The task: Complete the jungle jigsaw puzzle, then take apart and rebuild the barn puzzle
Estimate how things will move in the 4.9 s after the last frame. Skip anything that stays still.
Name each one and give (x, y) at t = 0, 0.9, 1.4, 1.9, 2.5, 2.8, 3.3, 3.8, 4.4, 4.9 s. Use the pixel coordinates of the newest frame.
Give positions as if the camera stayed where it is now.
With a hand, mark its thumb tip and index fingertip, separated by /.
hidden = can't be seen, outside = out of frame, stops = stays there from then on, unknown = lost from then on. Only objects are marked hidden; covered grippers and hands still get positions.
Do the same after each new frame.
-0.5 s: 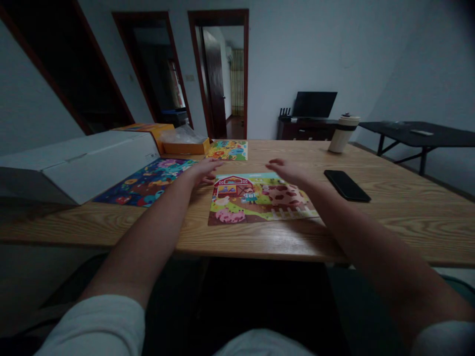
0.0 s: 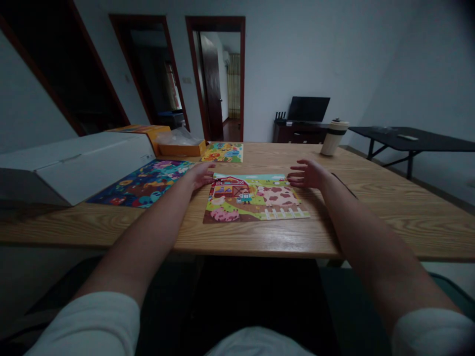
green and sky puzzle corner section: (278, 179) (278, 176) (278, 175) (274, 174) (274, 171) (286, 158) (292, 154) (295, 162) (301, 179) (301, 179)
left hand: (214, 166)/(214, 167) (219, 168)/(220, 166) (216, 175)/(219, 165) (217, 171)/(220, 161) (224, 165)/(227, 156) (225, 166)/(228, 157) (224, 167)/(228, 157) (231, 168)/(235, 160) (238, 175)/(243, 167) (239, 175)/(243, 167)
right hand: (297, 163)/(292, 168) (285, 168)/(284, 171) (278, 176)/(277, 174) (280, 171)/(278, 170) (281, 161)/(281, 167) (289, 154)/(289, 159) (296, 148)/(295, 154) (274, 161)/(273, 159) (257, 176)/(256, 176) (258, 178)/(256, 178)

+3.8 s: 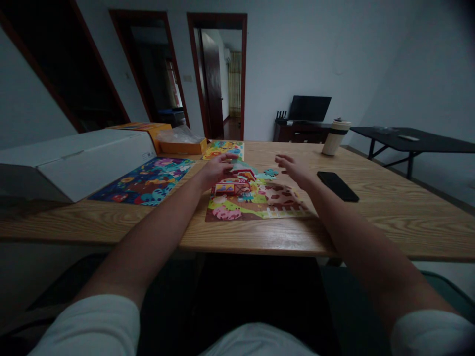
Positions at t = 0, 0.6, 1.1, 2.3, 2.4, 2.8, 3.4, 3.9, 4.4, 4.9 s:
green and sky puzzle corner section: (299, 160) (307, 178) stops
cow puzzle section: (278, 195) (278, 195) (278, 195) (278, 195) (278, 195) (278, 195) (279, 196) (280, 196) (283, 194) (277, 180)
white fence puzzle section: (286, 212) (286, 212) (286, 212) (286, 212) (286, 212) (286, 212) (286, 212) (286, 212) (286, 211) (285, 200)
left hand: (233, 167)/(237, 158) (240, 173)/(245, 165) (241, 174)/(246, 166) (239, 196)/(243, 184) (239, 196)/(243, 184) (240, 196)/(241, 184) (259, 204)/(260, 187) (258, 203)/(259, 187) (258, 203)/(259, 187) (264, 194)/(264, 178)
right hand: (276, 160)/(275, 158) (259, 175)/(258, 175) (260, 177)/(258, 177) (271, 176)/(271, 173) (267, 179)/(266, 176) (278, 177)/(282, 175) (266, 181)/(276, 190) (264, 181)/(272, 185) (266, 175)/(274, 181) (265, 163)/(273, 166)

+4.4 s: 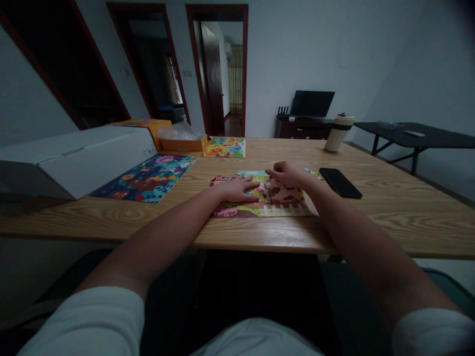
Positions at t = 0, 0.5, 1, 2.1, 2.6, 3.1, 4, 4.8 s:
barn jigsaw puzzle: (259, 195) (255, 197) (252, 199) (247, 199) (250, 198) (251, 199) (251, 199) (244, 200)
cow puzzle section: (284, 191) (280, 177) (268, 178) (274, 163) hidden hidden hidden hidden
white fence puzzle section: (287, 209) (287, 197) (279, 199) (280, 199) (280, 199) (280, 199) (279, 200) (272, 189)
left hand: (259, 200)/(260, 184) (266, 191)/(265, 175) (264, 174)/(266, 175) (262, 190)/(260, 172) (261, 200)/(262, 198) (260, 198)/(261, 196) (260, 198)/(264, 193) (265, 186)/(268, 178)
right hand: (267, 172)/(275, 178) (267, 160)/(275, 163) (257, 165)/(259, 165) (275, 162)/(272, 165) (277, 176)/(279, 181) (272, 178)/(274, 184) (267, 187)/(265, 186) (262, 165)/(264, 162)

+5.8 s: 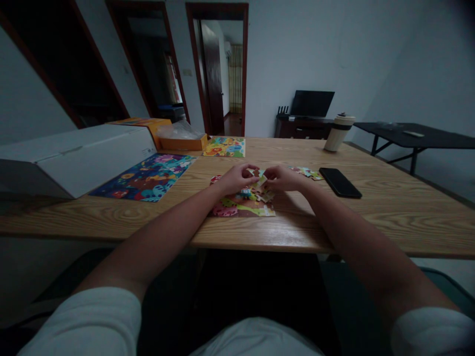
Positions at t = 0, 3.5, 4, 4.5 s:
barn roof and sky puzzle section: hidden hidden (247, 175) (248, 166)
right hand: (267, 184)/(264, 184) (268, 169)/(267, 170) (266, 172)/(264, 173) (260, 174)/(257, 175)

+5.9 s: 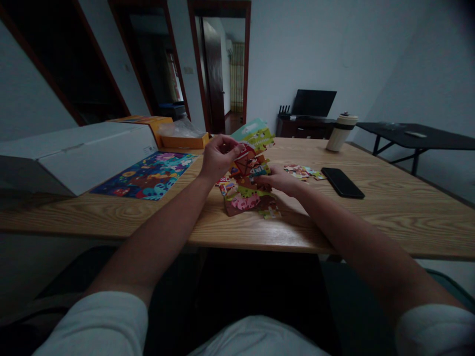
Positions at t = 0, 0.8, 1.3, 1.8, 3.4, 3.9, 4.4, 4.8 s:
barn jigsaw puzzle: (245, 174) (246, 179) (246, 202) (246, 202) (246, 202) (246, 202) (241, 201) (242, 195)
barn roof and sky puzzle section: (252, 138) (254, 142) (248, 142) (260, 157) hidden hidden hidden hidden
left hand: (243, 146)/(236, 147) (248, 152)/(242, 151) (242, 148)/(237, 147) (253, 159)/(246, 158) (254, 160)/(252, 160) (235, 191)/(235, 179) (234, 188)/(236, 180) (234, 175)/(233, 179)
right hand: (254, 181)/(251, 179) (253, 174)/(255, 179) (268, 163)/(268, 164) (276, 150)/(269, 151) (246, 183)/(243, 179) (290, 157)/(292, 157) (250, 217)/(239, 198) (252, 193)/(251, 192)

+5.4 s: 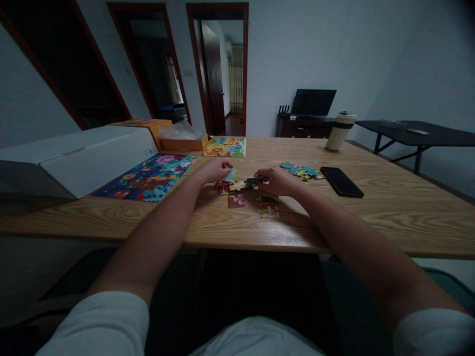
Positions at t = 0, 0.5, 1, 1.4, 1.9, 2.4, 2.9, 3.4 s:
left hand: (228, 171)/(233, 173) (237, 187)/(238, 178) (236, 195)/(245, 178) (237, 188)/(244, 166) (239, 183)/(243, 166) (246, 163)/(251, 163) (247, 162)/(246, 159) (237, 158)/(238, 150)
right hand: (260, 185)/(258, 185) (254, 192)/(250, 189) (254, 192)/(250, 181) (256, 184)/(252, 176) (255, 174)/(255, 170) (257, 160)/(258, 156) (250, 183)/(247, 169) (267, 203)/(261, 190)

